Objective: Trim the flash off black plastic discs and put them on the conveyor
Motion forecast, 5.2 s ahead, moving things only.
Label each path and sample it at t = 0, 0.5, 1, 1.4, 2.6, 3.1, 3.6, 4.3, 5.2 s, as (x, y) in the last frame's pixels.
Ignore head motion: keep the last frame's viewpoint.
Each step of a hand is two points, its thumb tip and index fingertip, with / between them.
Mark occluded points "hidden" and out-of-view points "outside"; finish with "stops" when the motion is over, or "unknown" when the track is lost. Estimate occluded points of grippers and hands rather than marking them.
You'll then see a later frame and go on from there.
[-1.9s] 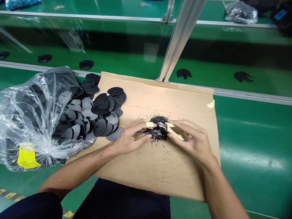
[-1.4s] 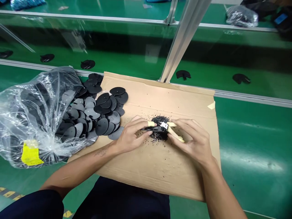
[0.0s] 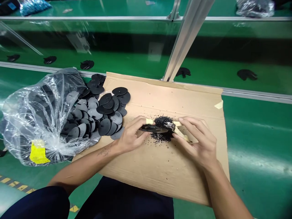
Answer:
yellow-handled flush cutters: (178, 129) (172, 134) (173, 134) (172, 134) (172, 134) (172, 135) (175, 132) (191, 117) (190, 119)
black plastic disc assembly: (154, 129) (153, 135) (154, 135) (153, 135) (154, 137) (154, 137) (155, 133) (139, 109) (127, 65)
left hand: (150, 129)/(155, 123) (149, 134)/(155, 129) (149, 134)/(156, 129) (151, 134)/(156, 128) (151, 135)/(156, 131) (152, 134)/(157, 130) (153, 134)/(157, 127) (134, 108)/(140, 109) (131, 65)/(128, 61)
right hand: (173, 132)/(177, 117) (170, 136)/(170, 122) (170, 135)/(170, 123) (170, 135)/(170, 123) (172, 135)/(171, 126) (170, 139)/(168, 127) (172, 134)/(173, 124) (193, 119)/(193, 112) (194, 120)/(194, 114)

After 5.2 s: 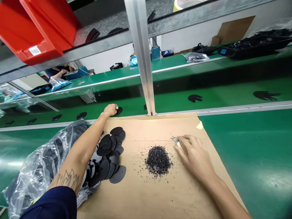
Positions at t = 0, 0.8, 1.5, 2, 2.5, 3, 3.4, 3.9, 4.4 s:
black plastic disc assembly: (117, 111) (99, 117) stops
notched black plastic disc: (146, 107) (141, 105) (138, 162) (156, 148) (157, 147) (149, 160) (149, 165) (148, 166) (146, 166)
round black plastic disc: hidden hidden hidden hidden (96, 123) (128, 161) (140, 163) (139, 165) (140, 165)
left hand: (121, 109)/(120, 106) (147, 104)/(146, 102) (131, 161)/(134, 156) (102, 119)/(100, 117) (100, 117)/(98, 115) (121, 160)/(124, 162) (135, 162)/(139, 162) (134, 164)/(138, 164) (138, 165)/(140, 154)
right hand: (177, 144)/(177, 139) (177, 142)/(175, 137) (135, 163)/(136, 157) (155, 144)/(158, 140) (153, 148)/(156, 141) (147, 157)/(148, 154) (143, 159)/(147, 161) (140, 161)/(148, 164) (140, 162)/(145, 165)

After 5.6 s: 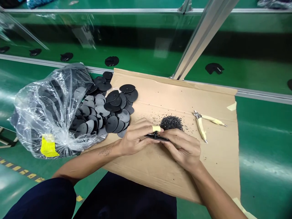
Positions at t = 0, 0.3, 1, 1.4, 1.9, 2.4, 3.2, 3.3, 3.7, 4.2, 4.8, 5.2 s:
yellow-handled flush cutters: (205, 122) (205, 122) (205, 122) (205, 122) (208, 118) (185, 130) (178, 135) (178, 136) (178, 136) (179, 135) (181, 133) (177, 140)
notched black plastic disc: (157, 138) (156, 139) (158, 139) (152, 133) (151, 129) (152, 131) (153, 132) (153, 132) (153, 134) (152, 133) (155, 137) (153, 132)
round black plastic disc: (154, 137) (153, 139) (155, 138) (151, 133) (150, 129) (150, 131) (151, 131) (151, 131) (151, 133) (151, 133) (153, 136) (152, 131)
left hand: (160, 140)/(166, 129) (161, 141)/(165, 132) (162, 143)/(167, 131) (159, 134)/(163, 126) (159, 133)/(159, 127) (159, 131)/(158, 125) (161, 137)/(160, 130) (160, 137)/(160, 130) (161, 138)/(160, 130) (160, 136)/(160, 126) (161, 140)/(164, 126) (159, 134)/(161, 123)
right hand: (163, 138)/(159, 133) (163, 138)/(158, 134) (164, 139)/(158, 135) (185, 123)/(191, 112) (198, 118)/(203, 116) (177, 131)/(175, 124) (171, 137)/(169, 126) (171, 138)/(169, 126) (171, 138)/(170, 128) (173, 136)/(171, 128) (176, 134)/(176, 125) (170, 137)/(170, 132)

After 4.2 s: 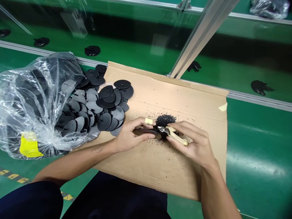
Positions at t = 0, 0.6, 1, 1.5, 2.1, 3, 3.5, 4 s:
yellow-handled flush cutters: (174, 134) (176, 132) (171, 139) (184, 132) (173, 134) (173, 135) (173, 130) (209, 118)
notched black plastic disc: (147, 132) (150, 136) (149, 131) (158, 132) (155, 135) (156, 136) (149, 133) (144, 132)
round black plastic disc: (146, 131) (149, 135) (147, 130) (157, 131) (154, 134) (154, 135) (148, 132) (143, 132)
left hand: (156, 135)/(156, 125) (157, 139)/(160, 125) (155, 133)/(157, 122) (148, 128)/(158, 124) (149, 134)/(157, 129) (151, 134)/(158, 130) (147, 137)/(152, 128) (132, 121)/(140, 117)
right hand: (168, 135)/(167, 127) (171, 133)/(171, 124) (165, 136)/(165, 131) (176, 129)/(175, 123) (170, 132)/(167, 124) (171, 132)/(169, 129) (169, 130)/(172, 120) (208, 120)/(206, 113)

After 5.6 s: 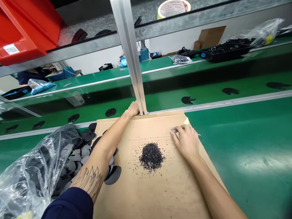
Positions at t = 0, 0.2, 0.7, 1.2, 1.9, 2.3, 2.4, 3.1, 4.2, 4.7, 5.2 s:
notched black plastic disc: hidden hidden (144, 157) (150, 149) (145, 162) (144, 164) (143, 165) (144, 165) (133, 168) (133, 170) (132, 171)
round black plastic disc: hidden hidden hidden (91, 125) (135, 164) (136, 164) (137, 164) (138, 165) (132, 168) (132, 171) (131, 171)
left hand: (145, 107)/(144, 105) (132, 104)/(134, 104) (137, 152)/(141, 153) (99, 117)/(96, 115) (128, 163)/(132, 165) (131, 164)/(135, 164) (131, 164)/(136, 165) (132, 166)/(137, 163) (134, 169)/(136, 160) (134, 172)/(137, 160) (132, 170)/(135, 163)
right hand: (173, 130)/(173, 129) (170, 130)/(171, 127) (142, 154)/(141, 147) (148, 145)/(149, 145) (142, 159)/(142, 157) (140, 162)/(144, 165) (139, 162)/(145, 165) (138, 162)/(143, 164) (139, 169)/(134, 168) stops

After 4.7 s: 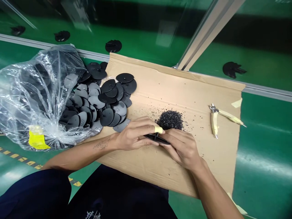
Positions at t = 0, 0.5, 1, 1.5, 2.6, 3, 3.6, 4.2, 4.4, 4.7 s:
yellow-handled flush cutters: (220, 117) (220, 117) (220, 117) (220, 117) (220, 117) (220, 117) (183, 124) (177, 132) stops
notched black plastic disc: (159, 140) (158, 140) (158, 140) (152, 138) (158, 132) (151, 124) (150, 125) (151, 129) stops
round black plastic disc: (155, 138) (154, 139) (154, 139) (150, 137) (155, 132) (149, 123) (148, 124) (150, 128) stops
left hand: (160, 143)/(168, 132) (159, 140)/(166, 135) (160, 145)/(165, 134) (155, 149)/(164, 132) (159, 137)/(162, 127) (155, 125)/(158, 117) (157, 130)/(159, 120) (158, 135)/(160, 125) stops
right hand: (161, 140)/(155, 133) (162, 140)/(157, 135) (162, 141)/(157, 136) (165, 136)/(161, 135) (169, 131)/(170, 127) (207, 120)/(221, 112) (178, 124)/(176, 114) (171, 136)/(170, 123) stops

